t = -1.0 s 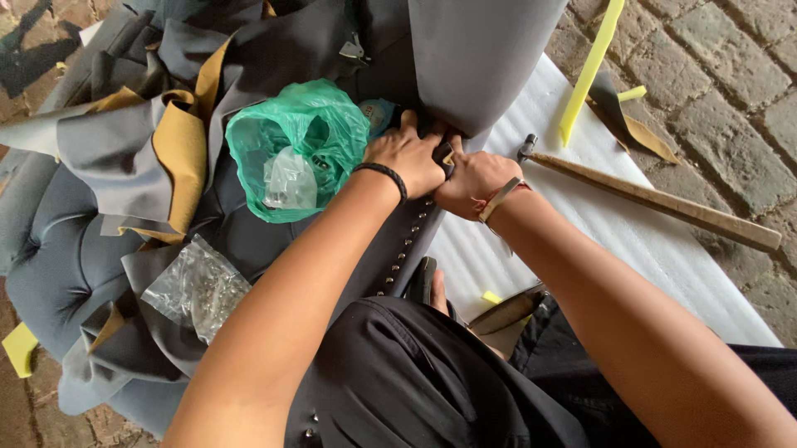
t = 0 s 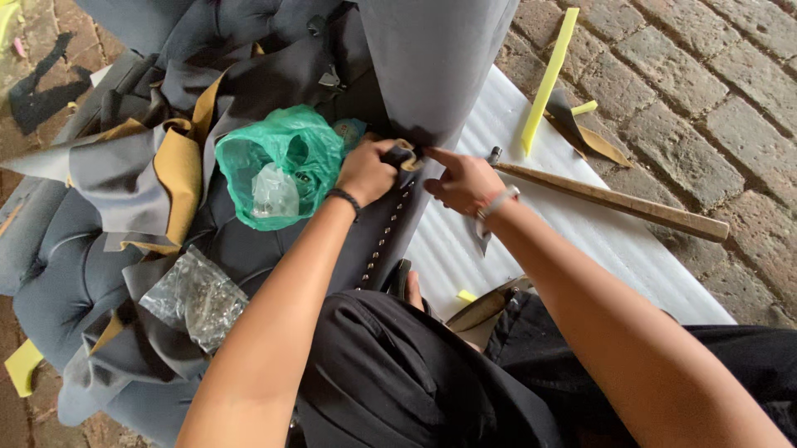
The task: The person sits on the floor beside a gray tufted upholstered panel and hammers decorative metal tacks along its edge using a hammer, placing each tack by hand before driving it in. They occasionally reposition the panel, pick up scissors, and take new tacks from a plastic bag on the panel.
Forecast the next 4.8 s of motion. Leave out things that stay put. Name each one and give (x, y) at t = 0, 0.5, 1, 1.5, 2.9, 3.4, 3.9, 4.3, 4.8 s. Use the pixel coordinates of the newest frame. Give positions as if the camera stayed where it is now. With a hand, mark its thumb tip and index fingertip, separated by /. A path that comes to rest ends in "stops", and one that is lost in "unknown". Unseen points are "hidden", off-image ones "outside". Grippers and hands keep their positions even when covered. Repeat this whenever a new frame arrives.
left hand: (398, 159)/(407, 148) (396, 144)/(391, 137) (392, 142)/(392, 133) (405, 145)/(396, 139) (410, 153)/(401, 135) (404, 149)/(399, 134) (408, 139)/(392, 126) (388, 147)/(395, 137) (424, 183)/(418, 142)
right hand: (428, 189)/(431, 153) (419, 152)/(425, 158) (421, 151)/(425, 159) (420, 150)/(424, 157) (419, 147)/(425, 154) (426, 149)/(434, 155) (422, 138)/(445, 144) (426, 136)/(449, 144) (456, 176)/(457, 158)

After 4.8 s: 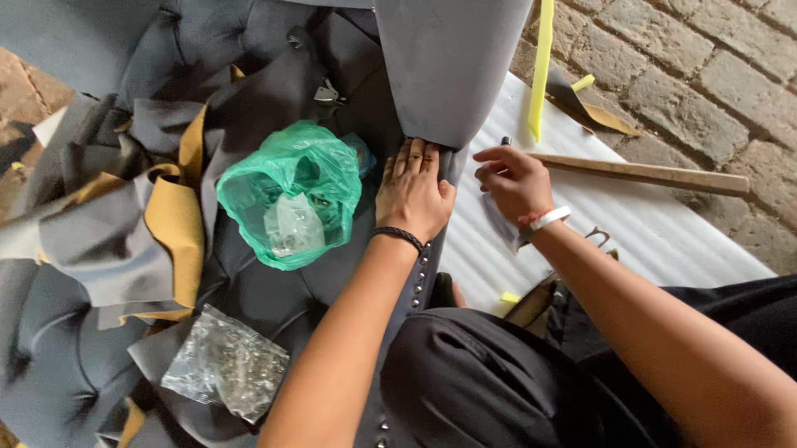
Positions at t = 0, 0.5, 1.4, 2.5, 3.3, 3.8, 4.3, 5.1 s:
small metal tack: hidden hidden hidden (275, 198) (405, 151) (429, 148) (433, 150) hidden
left hand: (444, 180)/(429, 138) (433, 168)/(422, 133) (285, 195)/(277, 199) (275, 196)/(273, 195) (403, 147)/(417, 136) (429, 154)/(420, 147) (432, 156)/(423, 152) (437, 147)/(421, 149)
right hand: (477, 167)/(474, 148) (463, 180)/(440, 143) (450, 172)/(426, 126) (450, 175)/(421, 132) (447, 174)/(424, 135) (447, 172)/(427, 144) (487, 184)/(472, 179) (579, 182)/(584, 160)

